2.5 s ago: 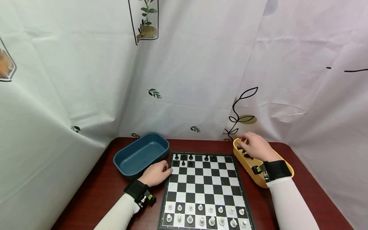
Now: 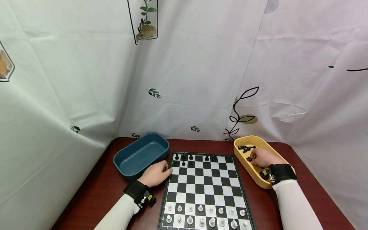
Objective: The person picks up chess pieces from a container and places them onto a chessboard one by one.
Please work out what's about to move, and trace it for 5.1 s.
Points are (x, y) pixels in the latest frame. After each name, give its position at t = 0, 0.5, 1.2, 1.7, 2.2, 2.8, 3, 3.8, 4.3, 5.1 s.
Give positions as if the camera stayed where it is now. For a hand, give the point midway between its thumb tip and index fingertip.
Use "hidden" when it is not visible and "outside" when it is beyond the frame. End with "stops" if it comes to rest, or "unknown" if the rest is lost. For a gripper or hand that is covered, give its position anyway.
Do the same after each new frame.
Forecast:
black chess rook: (250, 159) (250, 157) (254, 150) (253, 147) (247, 147) (241, 148) (240, 149) (230, 155) (231, 156) (228, 159)
right hand: (255, 163) (256, 162) (255, 153) (253, 149) (249, 148) (243, 146) (240, 148) (232, 157) stops

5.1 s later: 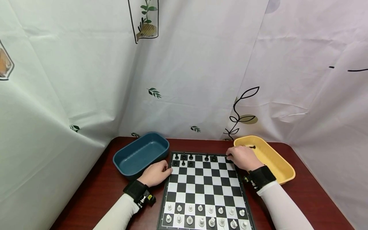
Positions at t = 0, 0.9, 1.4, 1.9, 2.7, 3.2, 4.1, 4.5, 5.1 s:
black chess pawn: hidden hidden (244, 153) (244, 153) (244, 153) (245, 153) (246, 154) (247, 151) (247, 144)
right hand: (229, 158) (240, 145) (250, 144) (250, 149) (247, 154) (247, 157) (249, 158) (249, 154) (250, 147)

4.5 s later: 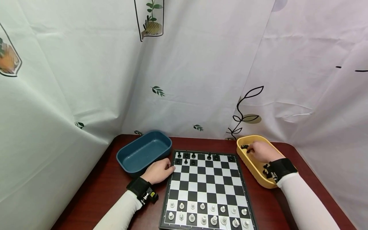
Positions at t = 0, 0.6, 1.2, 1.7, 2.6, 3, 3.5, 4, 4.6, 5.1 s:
black chess pawn: (250, 151) (250, 144) (236, 140) (222, 143) (205, 156) (201, 161) stops
right hand: (252, 154) (253, 147) (238, 141) (223, 145) (205, 158) (202, 163) (203, 164) (202, 164) (202, 164) (208, 157)

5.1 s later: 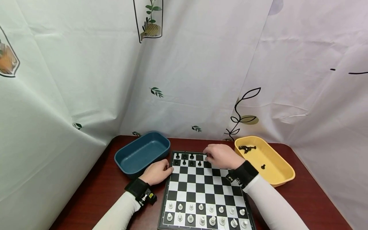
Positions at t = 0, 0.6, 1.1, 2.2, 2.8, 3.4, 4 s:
right hand: (207, 158) (225, 149) (245, 144) (264, 158) (270, 168) (269, 169) (263, 159)

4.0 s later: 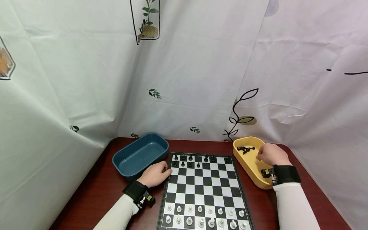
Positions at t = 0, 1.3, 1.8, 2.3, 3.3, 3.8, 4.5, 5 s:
black chess pawn: hidden (213, 156) (208, 159) (206, 163) stops
right hand: (262, 159) (214, 155) (209, 160) (207, 164) (206, 166) (206, 166) (207, 165) (221, 150)

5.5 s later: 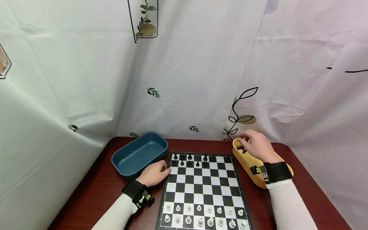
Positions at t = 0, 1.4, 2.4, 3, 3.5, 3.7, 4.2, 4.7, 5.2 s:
black chess piece: (251, 147) (251, 147) (248, 152) (250, 154) (249, 151) (249, 149) (251, 146) (247, 141) (235, 138)
right hand: (241, 139) (248, 150) (248, 157) (252, 159) (248, 155) (248, 153) (251, 144) (248, 138) (237, 137)

